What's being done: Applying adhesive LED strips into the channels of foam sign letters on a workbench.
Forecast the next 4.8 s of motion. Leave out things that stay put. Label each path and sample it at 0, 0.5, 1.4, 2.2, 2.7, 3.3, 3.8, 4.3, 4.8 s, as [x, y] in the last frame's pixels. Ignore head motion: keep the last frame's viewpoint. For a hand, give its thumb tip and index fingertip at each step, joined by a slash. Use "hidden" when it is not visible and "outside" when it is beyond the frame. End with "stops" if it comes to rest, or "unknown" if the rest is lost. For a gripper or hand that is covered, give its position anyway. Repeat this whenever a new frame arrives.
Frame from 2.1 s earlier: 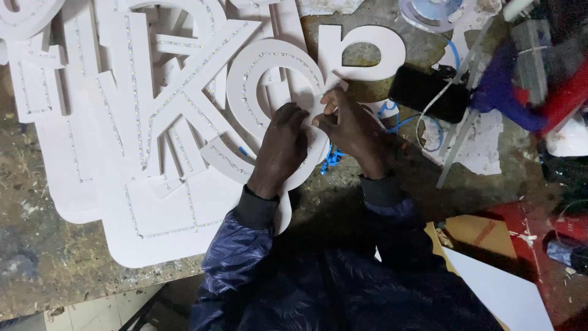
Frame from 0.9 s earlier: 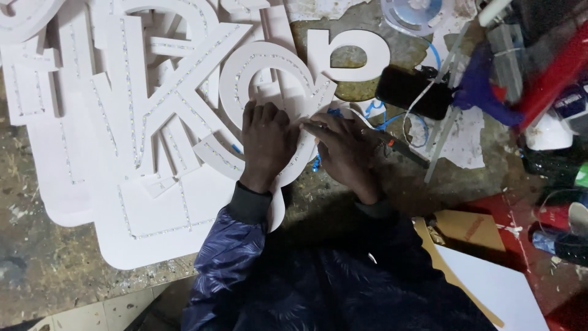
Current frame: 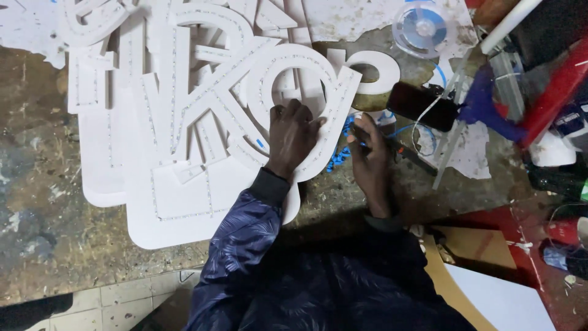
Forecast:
white foam letter g: [294, 110] [331, 83] [354, 81] [215, 95] stops
white foam letter a: [369, 81] [369, 81] [369, 81] [369, 81] [371, 74] [329, 58] [328, 58] [334, 70] [317, 54]
left hand: [326, 120]/[311, 123] [276, 94]/[258, 84] [253, 87]/[255, 76] [295, 117]/[301, 109] [300, 119]/[306, 113] [315, 116]/[309, 97] [300, 92]/[310, 92] [297, 97]/[304, 90] [276, 90]/[289, 80]
right hand: [352, 140]/[363, 116] [357, 119]/[356, 106] [375, 123]/[379, 105] [327, 113]/[327, 91] [332, 122]/[338, 95] [322, 130]/[321, 101] [304, 136]/[312, 103] [318, 135]/[324, 106] [339, 123]/[336, 111]

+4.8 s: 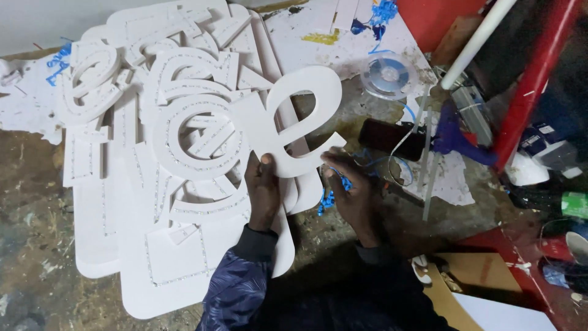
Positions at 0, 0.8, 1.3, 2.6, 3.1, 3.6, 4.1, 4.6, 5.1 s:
white foam letter a: [292, 127] [295, 145] [297, 144] [306, 175] [306, 163] [324, 145] [329, 136] [312, 128] [330, 126]
left hand: [263, 150]/[274, 138] [293, 166]/[296, 141] [301, 182]/[295, 159] [273, 151]/[262, 132] [260, 169]/[271, 151] [284, 148]/[290, 141] [285, 138]/[271, 124] [283, 149]/[284, 142] [316, 157]/[279, 129]
right hand: [325, 171]/[320, 160] [307, 201]/[306, 162] [308, 187]/[310, 160] [338, 199]/[325, 177] [324, 200]/[323, 171] [306, 200]/[307, 169] [348, 176]/[349, 189] [345, 170]/[363, 140] [361, 166]/[359, 145]

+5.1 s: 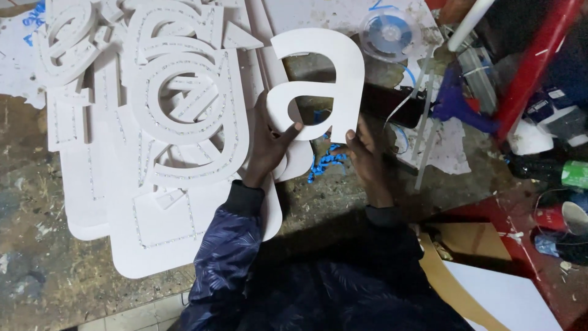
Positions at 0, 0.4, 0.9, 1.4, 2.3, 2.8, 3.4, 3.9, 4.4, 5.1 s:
white foam letter a: [318, 87] [299, 94] [261, 115] [282, 91] [318, 133] [318, 133] [318, 133] [317, 131] [302, 112] [297, 118]
LED strip with blue backing: hidden hidden [347, 125] [357, 127] [344, 141] [326, 146] [379, 134] stops
left hand: [302, 121]/[265, 90] [284, 119]/[258, 97] [261, 112]/[251, 93] [272, 110]/[257, 94] [311, 149]/[311, 133] [289, 126]/[293, 124] [335, 151]/[328, 109] [333, 158]/[332, 120] [310, 116]/[299, 107] [301, 107]/[306, 112]
right hand: [350, 132]/[350, 109] [366, 124]/[359, 108] [331, 140]/[327, 131] [310, 140]/[310, 118] [346, 143]/[344, 139] [336, 152]/[337, 148] [353, 145]/[339, 130] [348, 156]/[347, 157] [349, 147]/[346, 144] [335, 128]/[334, 125]

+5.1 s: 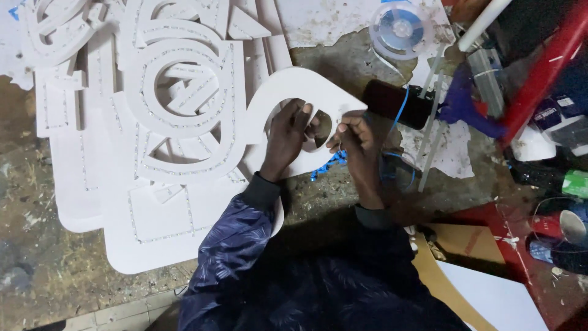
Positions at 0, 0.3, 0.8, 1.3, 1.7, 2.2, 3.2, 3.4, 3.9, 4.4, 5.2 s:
white foam letter a: [303, 115] [316, 131] [328, 140] [324, 148] [323, 153] [324, 154] [328, 154] [327, 154] [327, 156] [320, 160] [321, 160]
LED strip with blue backing: [388, 134] [388, 124] [395, 124] [361, 133] [349, 133] [350, 135] [357, 135] [357, 133] [361, 131] stops
left hand: [308, 103]/[313, 108] [331, 133]/[332, 130] [342, 152]/[341, 144] [311, 127]/[309, 107] [317, 136]/[316, 115] [316, 135]/[320, 121] [316, 132]/[314, 109] [314, 127]/[312, 107] [304, 128]/[301, 115] [319, 131]/[317, 124] [323, 117]/[311, 121]
right hand: [342, 127]/[340, 123] [377, 129]/[375, 126] [344, 120]/[343, 116] [334, 128]/[337, 126] [320, 127]/[326, 130] [323, 126]/[329, 131] [330, 128]/[334, 131] [330, 128]/[333, 129] [337, 126]/[343, 126] [333, 126]/[347, 121] [347, 126]/[342, 122]

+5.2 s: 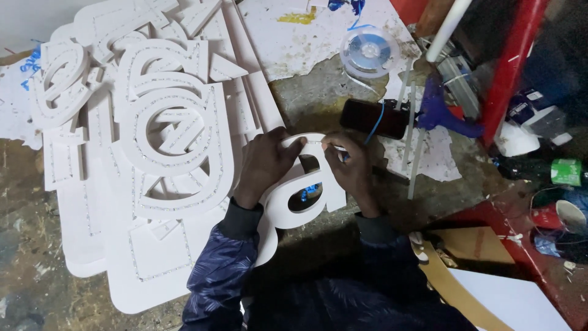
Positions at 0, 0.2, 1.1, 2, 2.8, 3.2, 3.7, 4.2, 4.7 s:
white foam letter a: [306, 179] [305, 178] [290, 181] [292, 194] [293, 195] [296, 189] stops
LED strip with blue backing: [342, 148] [339, 149] [326, 146] [330, 154] [331, 155] [322, 148] stops
left hand: [301, 139]/[291, 144] [307, 137]/[291, 143] [272, 145]/[268, 162] [278, 154]/[275, 158] [284, 155]/[275, 157] [279, 152]/[271, 153] [285, 153]/[274, 152] [288, 154]/[273, 152] [290, 154]/[274, 153]
right hand: [326, 145]/[320, 141] [324, 148]/[316, 145] [306, 147]/[299, 146] [296, 162]/[291, 164] [293, 163]/[288, 162] [304, 162]/[300, 162] [305, 164]/[299, 166] stops

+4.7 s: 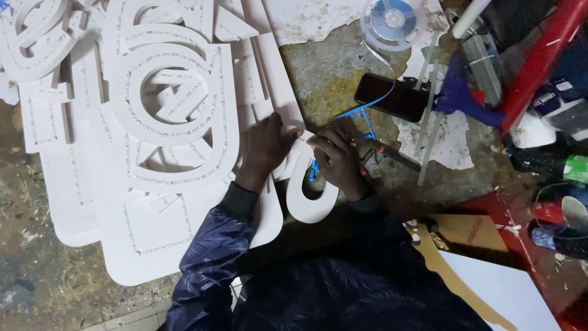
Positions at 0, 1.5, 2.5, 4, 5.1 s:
white foam letter a: [304, 170] [272, 155] [287, 156] [315, 153] [310, 156]
LED strip with blue backing: [331, 123] [318, 123] [330, 120] [342, 118] [348, 121]
left hand: [298, 129]/[280, 127] [253, 119]/[236, 124] [306, 127]/[293, 131] [294, 104]/[294, 117] [293, 116]/[300, 109]
right hand: [315, 142]/[308, 144] [316, 128]/[318, 101] [312, 119]/[306, 102] [311, 117]/[303, 112] [311, 127]/[302, 121]

